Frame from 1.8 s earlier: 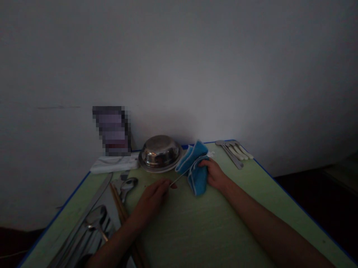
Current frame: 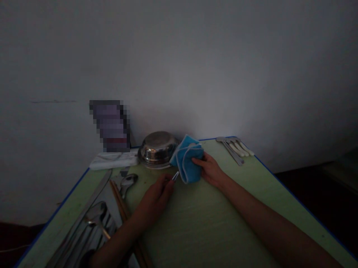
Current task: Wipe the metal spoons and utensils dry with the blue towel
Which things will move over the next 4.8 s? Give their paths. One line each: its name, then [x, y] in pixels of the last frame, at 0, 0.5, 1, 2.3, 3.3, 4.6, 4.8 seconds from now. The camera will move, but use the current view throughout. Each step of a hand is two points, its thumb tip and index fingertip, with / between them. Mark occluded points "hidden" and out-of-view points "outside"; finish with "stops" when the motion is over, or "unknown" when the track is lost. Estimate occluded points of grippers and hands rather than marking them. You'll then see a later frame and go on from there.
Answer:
blue towel: [188, 158] [203, 153] [196, 155] stops
long-handled metal spoon: [176, 176] [182, 173] [182, 174] [182, 176] [183, 176] [183, 183] [183, 185]
left hand: [174, 182]/[176, 183] [174, 183]/[175, 184] [175, 184]/[176, 186] [176, 185]/[178, 186] [178, 186]/[179, 187] [178, 189]/[181, 194] [179, 191]/[182, 200]
right hand: [193, 159]/[194, 151] [205, 145]/[200, 146] [202, 148]/[195, 149] [196, 152]/[193, 151] [199, 149]/[193, 150] stops

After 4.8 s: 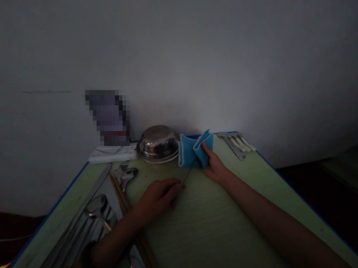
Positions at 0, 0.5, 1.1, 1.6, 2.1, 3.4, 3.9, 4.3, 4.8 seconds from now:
left hand: [181, 186]/[183, 194] [182, 187]/[177, 202] [180, 185]/[177, 200] [181, 186]/[176, 201] [181, 186]/[175, 200] [181, 185]/[176, 197] [180, 187]/[176, 199] [179, 190]/[177, 200] [181, 189]/[176, 204]
right hand: [201, 143]/[193, 144] [202, 143]/[195, 142] [202, 144]/[195, 143] [203, 144]/[194, 142] [202, 144]/[194, 142] [202, 145]/[197, 148] [201, 147]/[201, 151] [201, 147]/[200, 151] [200, 147]/[197, 150]

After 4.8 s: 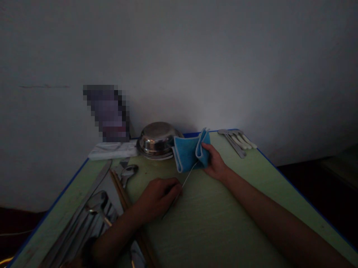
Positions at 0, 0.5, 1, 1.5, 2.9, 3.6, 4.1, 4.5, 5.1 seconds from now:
right hand: [202, 144]/[198, 147] [201, 144]/[197, 147] [200, 144]/[197, 148] [200, 144]/[196, 147] [204, 140]/[196, 143] [206, 138]/[199, 145] [205, 139]/[198, 144] [207, 139]/[198, 142] [209, 140]/[201, 141]

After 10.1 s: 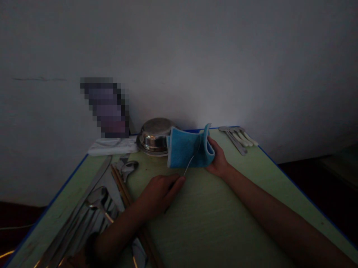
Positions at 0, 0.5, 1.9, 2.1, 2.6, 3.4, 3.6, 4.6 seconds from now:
right hand: [206, 138]/[199, 140] [204, 140]/[199, 145] [202, 141]/[198, 145] [201, 141]/[197, 144] [200, 141]/[197, 144] [200, 141]/[197, 145] [199, 141]/[197, 145] [202, 138]/[198, 143]

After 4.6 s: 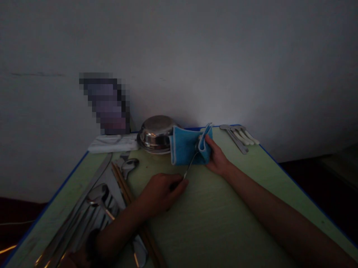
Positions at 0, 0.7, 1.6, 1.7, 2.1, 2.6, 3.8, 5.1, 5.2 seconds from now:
blue towel: [192, 145] [189, 145] [193, 147] [193, 147] [203, 140] [192, 148] [188, 151] [188, 149] [193, 144]
left hand: [187, 182]/[177, 195] [185, 179]/[179, 192] [185, 180]/[175, 196] [185, 180]/[175, 197] [187, 186]/[177, 199] [185, 183]/[180, 192] [184, 179]/[182, 189] [183, 179]/[177, 191] [184, 182]/[175, 194]
right hand: [204, 136]/[199, 140] [204, 135]/[197, 140] [198, 144]/[194, 142] [197, 147]/[193, 143] [208, 133]/[202, 135] [196, 146]/[193, 145] [192, 156]/[189, 148] [191, 156]/[187, 147] [195, 149]/[191, 143]

